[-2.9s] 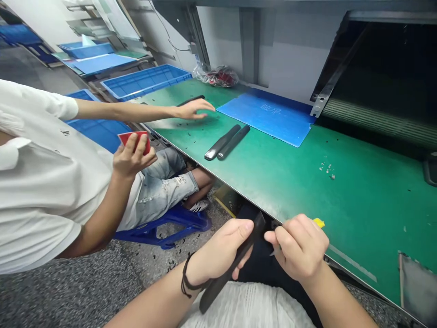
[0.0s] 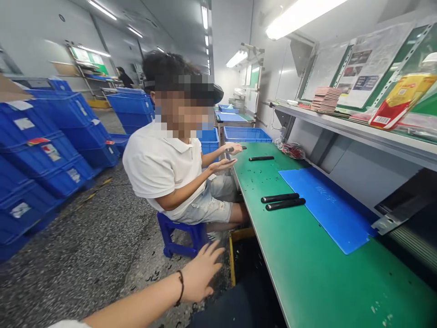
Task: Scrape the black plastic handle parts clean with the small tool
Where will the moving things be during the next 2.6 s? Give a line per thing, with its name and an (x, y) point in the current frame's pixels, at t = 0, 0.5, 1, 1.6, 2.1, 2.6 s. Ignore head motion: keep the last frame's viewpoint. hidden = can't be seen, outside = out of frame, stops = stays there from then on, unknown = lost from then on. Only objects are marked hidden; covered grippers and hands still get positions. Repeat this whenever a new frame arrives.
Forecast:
black plastic handle part: hidden hidden (278, 326) (228, 247) (242, 260) (250, 263)
yellow utility knife: hidden hidden hidden (248, 311) outside (248, 321)

